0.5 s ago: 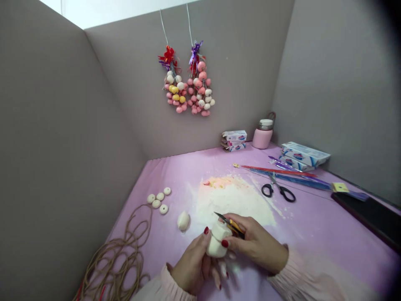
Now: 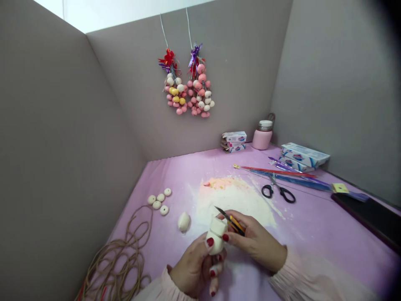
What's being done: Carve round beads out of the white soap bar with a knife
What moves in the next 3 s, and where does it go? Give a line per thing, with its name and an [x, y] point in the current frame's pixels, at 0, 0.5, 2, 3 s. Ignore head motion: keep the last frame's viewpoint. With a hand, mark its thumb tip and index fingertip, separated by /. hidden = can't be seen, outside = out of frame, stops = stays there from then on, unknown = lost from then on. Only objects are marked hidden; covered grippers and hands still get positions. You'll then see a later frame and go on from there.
white soap bar piece: [216, 235] [204, 222] [207, 225] [196, 223]
yellow-handled carving knife: [232, 220] [226, 233] [228, 235] [231, 229]
left hand: [212, 238]/[223, 242] [206, 231]/[209, 229] [210, 234]/[211, 225] [199, 228]/[201, 230]
right hand: [225, 233]/[222, 224] [226, 238]/[229, 246] [227, 235]/[229, 245] [230, 229]/[232, 236]

